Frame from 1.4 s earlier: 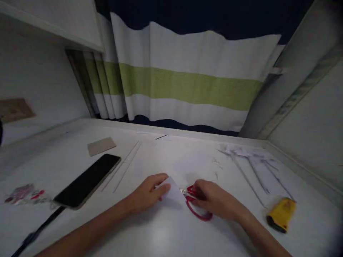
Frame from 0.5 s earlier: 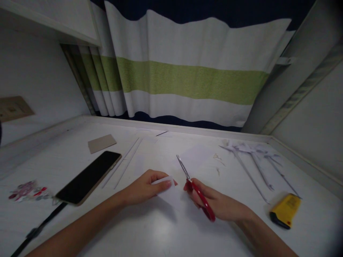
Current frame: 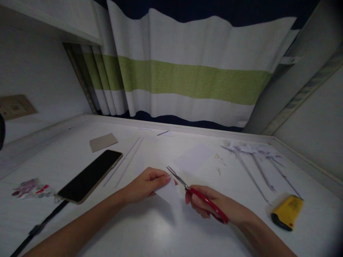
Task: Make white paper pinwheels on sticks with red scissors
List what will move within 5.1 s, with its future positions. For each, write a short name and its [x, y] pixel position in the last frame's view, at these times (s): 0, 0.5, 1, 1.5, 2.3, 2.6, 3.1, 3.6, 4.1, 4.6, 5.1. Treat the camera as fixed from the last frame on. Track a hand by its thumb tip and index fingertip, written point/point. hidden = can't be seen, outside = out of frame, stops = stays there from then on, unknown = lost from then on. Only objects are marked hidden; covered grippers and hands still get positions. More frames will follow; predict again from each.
red-handled scissors: [196, 193] [194, 195] [194, 196] [194, 196] [190, 187] [189, 190] [184, 189] [185, 204] stops
creased white paper square: [169, 194] [169, 196] [168, 196] [168, 196] [171, 176] [174, 178] [164, 170] [169, 181] [167, 184] [173, 178] [174, 177]
left hand: [172, 178]/[175, 188] [172, 179]/[175, 191] [172, 179]/[174, 190] [172, 178]/[173, 190] [175, 187]/[175, 175] [169, 173]/[174, 183] [165, 167]/[165, 189] [169, 173]/[175, 178] [163, 172]/[174, 176] [168, 171]/[173, 179] [166, 167]/[167, 180]
right hand: [189, 196]/[190, 206] [187, 198]/[189, 208] [188, 201]/[190, 209] [187, 198]/[191, 212] [190, 188]/[188, 186] [190, 186]/[188, 186] [186, 187]/[187, 185] [186, 199]/[178, 192] [186, 195]/[178, 194] [191, 176]/[190, 182] [190, 178]/[190, 185]

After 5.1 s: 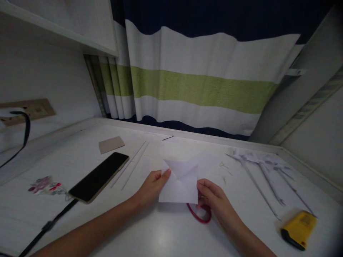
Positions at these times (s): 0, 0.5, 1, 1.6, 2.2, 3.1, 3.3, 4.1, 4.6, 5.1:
red-handled scissors: [195, 206] [195, 206] [195, 206] [195, 206] [191, 197] [193, 190] [192, 192] [193, 201] [190, 203] [190, 203]
creased white paper square: [180, 182] [179, 183] [181, 196] [185, 188] [168, 162] [150, 153] [151, 154] [152, 155] [158, 159] [159, 159]
left hand: [172, 171]/[173, 185] [172, 170]/[170, 186] [178, 182]/[169, 195] [185, 192]/[185, 212] [169, 169]/[170, 190] [156, 161]/[168, 170] [157, 161]/[167, 172] [156, 164]/[166, 173] [160, 168]/[170, 183] [160, 169]/[170, 185]
right hand: [196, 184]/[196, 192] [194, 186]/[194, 198] [197, 183]/[196, 195] [204, 177]/[200, 186] [194, 205]/[197, 200] [193, 189]/[196, 191] [190, 189]/[192, 203] [192, 202]/[190, 208] [190, 206]/[190, 211] [190, 204]/[190, 212]

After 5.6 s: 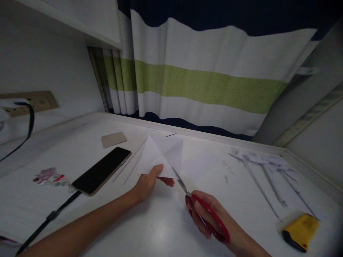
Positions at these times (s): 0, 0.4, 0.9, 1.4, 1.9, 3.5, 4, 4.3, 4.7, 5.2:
red-handled scissors: [197, 202] [196, 201] [197, 204] [196, 204] [194, 204] hidden hidden hidden [212, 183] [217, 181]
creased white paper square: [162, 156] [162, 155] [166, 159] [166, 159] [166, 159] [167, 163] [169, 166] [170, 166] [168, 161] [188, 179]
left hand: [163, 164]/[171, 186] [162, 164]/[171, 186] [165, 169]/[173, 192] [165, 169]/[173, 192] [165, 170]/[173, 193] [167, 174]/[174, 199] [167, 176]/[175, 201] [168, 176]/[175, 201] [164, 169]/[162, 190] [180, 188]/[167, 199]

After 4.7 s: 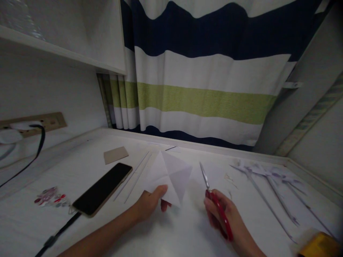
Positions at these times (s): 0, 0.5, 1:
red-handled scissors: [213, 199] [218, 197] [223, 202]
creased white paper square: [169, 176] [190, 195] [191, 188]
left hand: [165, 185]/[164, 209] [182, 206]/[170, 218] [194, 222]/[196, 236]

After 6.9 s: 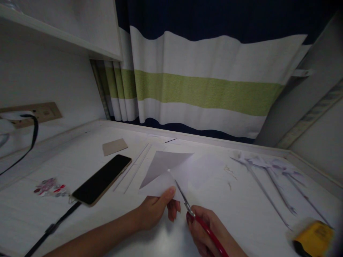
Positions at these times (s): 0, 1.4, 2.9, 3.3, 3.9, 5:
red-handled scissors: [197, 218] [197, 220] [224, 185] [208, 196] [217, 195] [193, 219]
creased white paper square: [169, 171] [169, 173] [171, 183] [173, 192] [187, 181] [159, 161]
left hand: [177, 187]/[177, 216] [178, 193]/[175, 223] [169, 194]/[167, 198] [167, 208]/[171, 210] [190, 228]/[181, 228] [167, 173]/[171, 193]
right hand: [190, 220]/[191, 229] [187, 224]/[187, 231] [209, 185]/[214, 185] [192, 205]/[200, 198] [197, 195]/[209, 198] [184, 226]/[193, 231]

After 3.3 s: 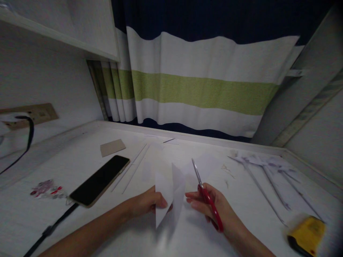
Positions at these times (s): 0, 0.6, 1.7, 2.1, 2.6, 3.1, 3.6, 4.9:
red-handled scissors: [205, 194] [213, 193] [190, 217] stops
creased white paper square: [170, 191] [184, 181] [156, 161] [161, 165] stops
left hand: [165, 207]/[169, 209] [187, 226]/[179, 226] [164, 173]/[168, 192] [167, 179]/[168, 201] [166, 179]/[168, 202] stops
right hand: [189, 203]/[198, 197] [194, 194]/[206, 197] [181, 224]/[191, 229] [180, 225]/[190, 229] [181, 222]/[190, 230] [181, 222]/[191, 230] [183, 220]/[191, 230] [182, 216]/[193, 233]

